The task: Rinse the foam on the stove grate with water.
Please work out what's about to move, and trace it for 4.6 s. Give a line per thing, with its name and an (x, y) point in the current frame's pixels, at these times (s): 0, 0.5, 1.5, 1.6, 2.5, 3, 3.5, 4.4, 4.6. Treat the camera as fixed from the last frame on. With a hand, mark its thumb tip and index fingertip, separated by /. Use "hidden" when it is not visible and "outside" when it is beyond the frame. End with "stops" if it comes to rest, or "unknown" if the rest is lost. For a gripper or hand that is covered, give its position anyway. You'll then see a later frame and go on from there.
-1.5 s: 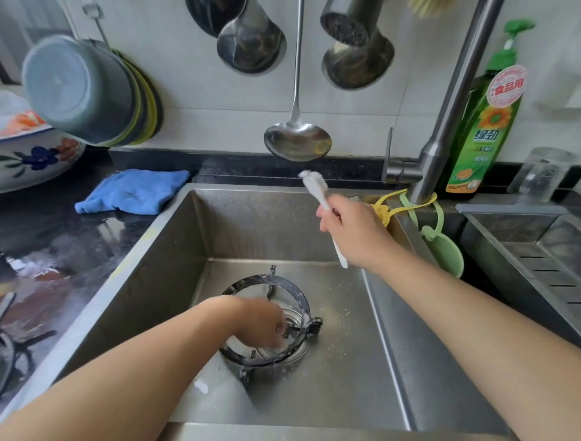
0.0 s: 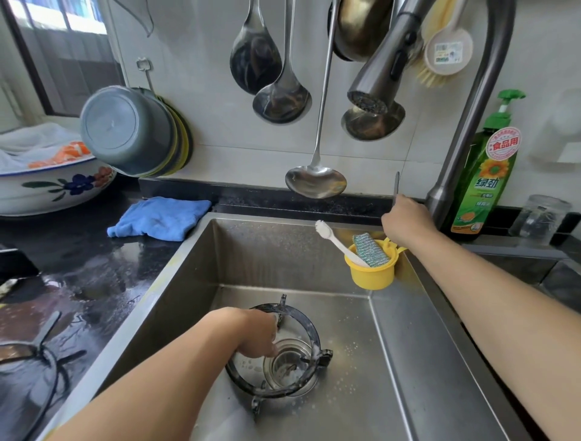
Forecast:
black round stove grate: (273, 351) (273, 351) (273, 351) (273, 351) (273, 351) (273, 351) (277, 357) (328, 359) (323, 359)
pull-out faucet spray head: (385, 65) (385, 65) (385, 65) (385, 65) (385, 65) (385, 65) (385, 65) (410, 52) (396, 59)
metal faucet lever handle: (397, 189) (392, 202) stops
left hand: (279, 346)/(271, 331) (275, 347)/(261, 347) (302, 350)/(301, 360) (296, 352)/(294, 365) unknown
right hand: (392, 217)/(399, 205) (350, 250)/(344, 253) (304, 327)/(300, 328) (297, 324)/(292, 327) unknown

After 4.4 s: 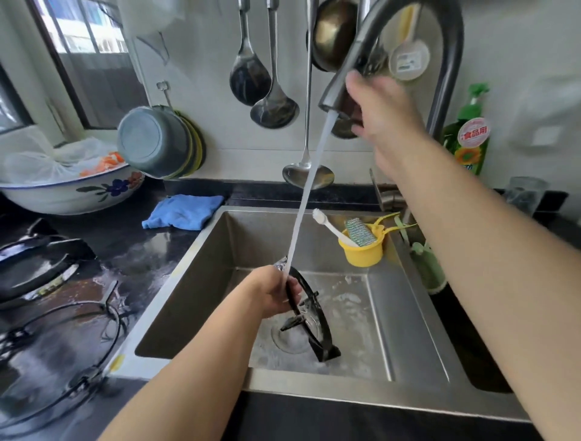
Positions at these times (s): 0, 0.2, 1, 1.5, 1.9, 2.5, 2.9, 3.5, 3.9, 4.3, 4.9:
black round stove grate: (307, 309) (303, 309) (303, 309) (306, 308) (302, 303) (300, 303) (319, 295) (328, 296) (320, 304) (319, 306) (311, 305)
pull-out faucet spray head: (345, 85) (341, 86) (325, 233) (319, 224) (309, 206) (320, 210) (316, 216) (312, 218) (329, 216) (332, 217) (343, 219)
left hand: (277, 289)/(293, 284) (276, 290)/(293, 285) (308, 280)/(310, 290) (299, 277)/(309, 288) (299, 278)/(310, 288) (291, 285)/(297, 290) (282, 272)/(294, 271) (284, 273)/(296, 275) (277, 276)/(290, 281) stops
right hand: (345, 73)/(341, 89) (342, 61)/(339, 72) (315, 231)/(327, 216) (309, 224)/(319, 207) (300, 205)/(315, 187) (312, 209)/(325, 194) (305, 215)/(315, 198) (301, 220)/(308, 201) (318, 215)/(328, 197) (320, 216)/(331, 199) (334, 220)/(340, 203)

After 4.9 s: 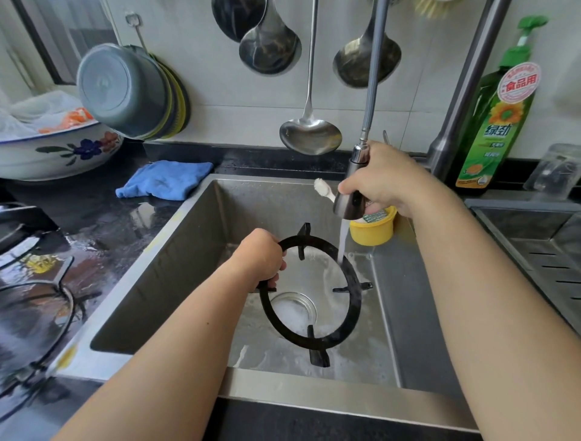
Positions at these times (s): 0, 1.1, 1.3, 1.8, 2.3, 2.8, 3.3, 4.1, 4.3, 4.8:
black round stove grate: (310, 292) (307, 274) (306, 265) (304, 262) (308, 269) (304, 260) (303, 278) (278, 256) (268, 265) (295, 294)
pull-out faucet spray head: (354, 185) (360, 187) (360, 195) (362, 197) (349, 182) (346, 197) (326, 194) (337, 193) (329, 193) (330, 183)
left hand: (272, 254)/(284, 259) (263, 243)/(273, 241) (263, 240)/(274, 235) (260, 237)/(272, 234) (264, 240)/(272, 237) (262, 236)/(269, 231) (277, 243)/(281, 246) (292, 241)/(289, 238) (291, 240)/(286, 239) (315, 273)/(312, 269)
right hand: (341, 189)/(349, 169) (343, 193)/(351, 175) (345, 201)/(348, 182) (346, 203)/(348, 185) (335, 185)/(347, 167) (335, 202)/(335, 189) (316, 198)/(315, 189) (324, 198)/(324, 184) (316, 196)/(317, 182) (314, 184)/(323, 167)

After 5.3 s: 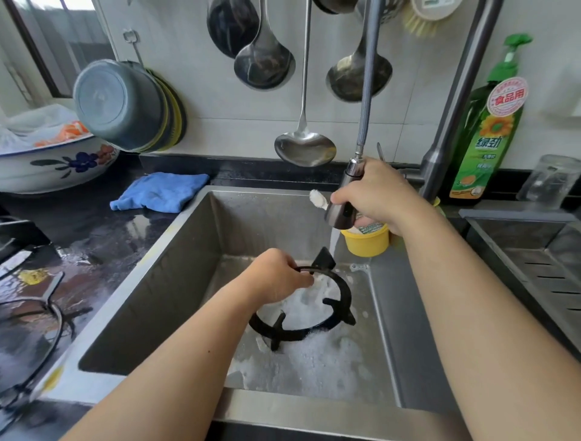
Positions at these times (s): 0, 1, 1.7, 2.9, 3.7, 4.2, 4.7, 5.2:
black round stove grate: (300, 302) (299, 298) (292, 279) (305, 316) (285, 315) (312, 286) (301, 293) (288, 287)
pull-out faucet spray head: (346, 196) (313, 196) (364, 202) (368, 199) (363, 202) (330, 203) (331, 198) (364, 200)
left hand: (313, 275)/(296, 285) (268, 259)/(276, 262) (262, 248)/(254, 260) (308, 300)/(315, 264) (290, 271)/(291, 280) (273, 256)/(272, 267) (268, 261)/(268, 270) (261, 249)/(258, 261)
right hand: (330, 198)/(340, 183) (300, 194)/(301, 191) (342, 203)/(351, 199) (342, 201)/(351, 197) (340, 202)/(352, 194) (315, 202)/(316, 201) (312, 199)/(315, 193) (343, 200)/(352, 197)

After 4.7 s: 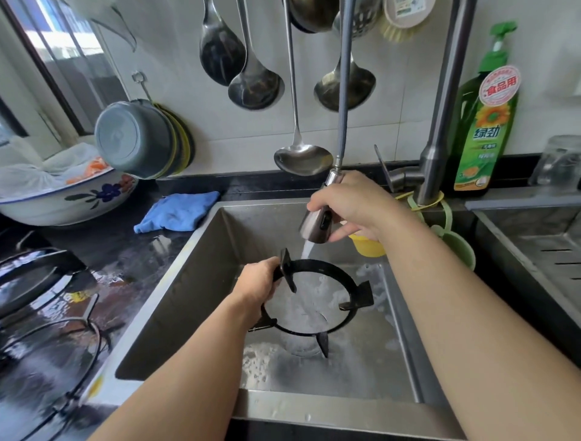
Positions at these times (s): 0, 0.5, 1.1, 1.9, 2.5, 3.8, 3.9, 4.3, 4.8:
black round stove grate: (310, 297) (299, 293) (299, 307) (299, 310) (304, 297) (286, 305) (283, 304) (271, 309) (278, 306)
pull-out faucet spray head: (322, 209) (354, 208) (362, 209) (340, 204) (286, 217) (305, 192) (316, 181) stops
left hand: (278, 269)/(277, 278) (270, 258)/(268, 270) (259, 272)/(258, 286) (259, 283)/(256, 294) (279, 259)/(282, 266) (281, 261)/(290, 261) (278, 259)/(286, 260) (269, 260)/(274, 258) (280, 259)/(283, 261)
right hand: (309, 209)/(312, 203) (339, 207)/(348, 203) (349, 209)/(355, 203) (329, 205)/(336, 199) (286, 211)/(290, 208) (327, 243)/(315, 223) (318, 252)/(309, 245) (330, 268)/(324, 267) (330, 234)/(319, 241)

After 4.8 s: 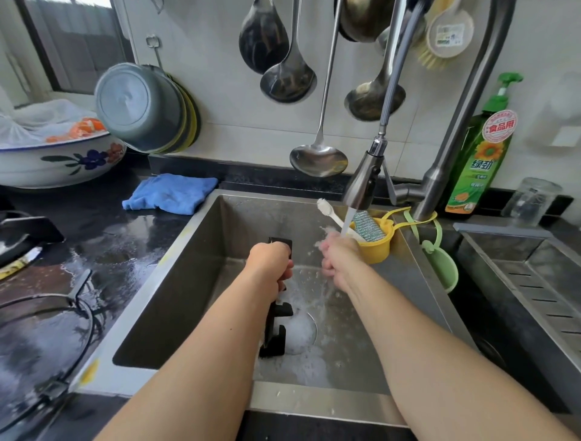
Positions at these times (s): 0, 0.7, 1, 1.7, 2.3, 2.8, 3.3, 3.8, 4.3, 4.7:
black round stove grate: (276, 302) (275, 304) (275, 304) (276, 303) (296, 297) (297, 287) (343, 231) (328, 235) (316, 291) (378, 238)
metal faucet lever handle: (389, 184) (389, 184) (389, 184) (389, 184) (386, 172) (396, 175) stops
left hand: (282, 255)/(285, 258) (284, 256)/(287, 257) (285, 257)/(287, 257) (288, 256)/(291, 257) (296, 253)/(297, 258) (310, 259)/(307, 268) (347, 211)/(360, 215) (271, 237)/(263, 240) (277, 269)/(286, 273) (328, 272)/(323, 285)
right hand: (332, 237)/(321, 242) (325, 261)/(317, 255) (330, 252)/(321, 250) (325, 248)/(317, 252) (388, 210)/(382, 205) (410, 240)/(387, 230) (370, 286)/(373, 220) (383, 232)/(400, 225) (388, 296)/(381, 293) (415, 253)/(421, 258)

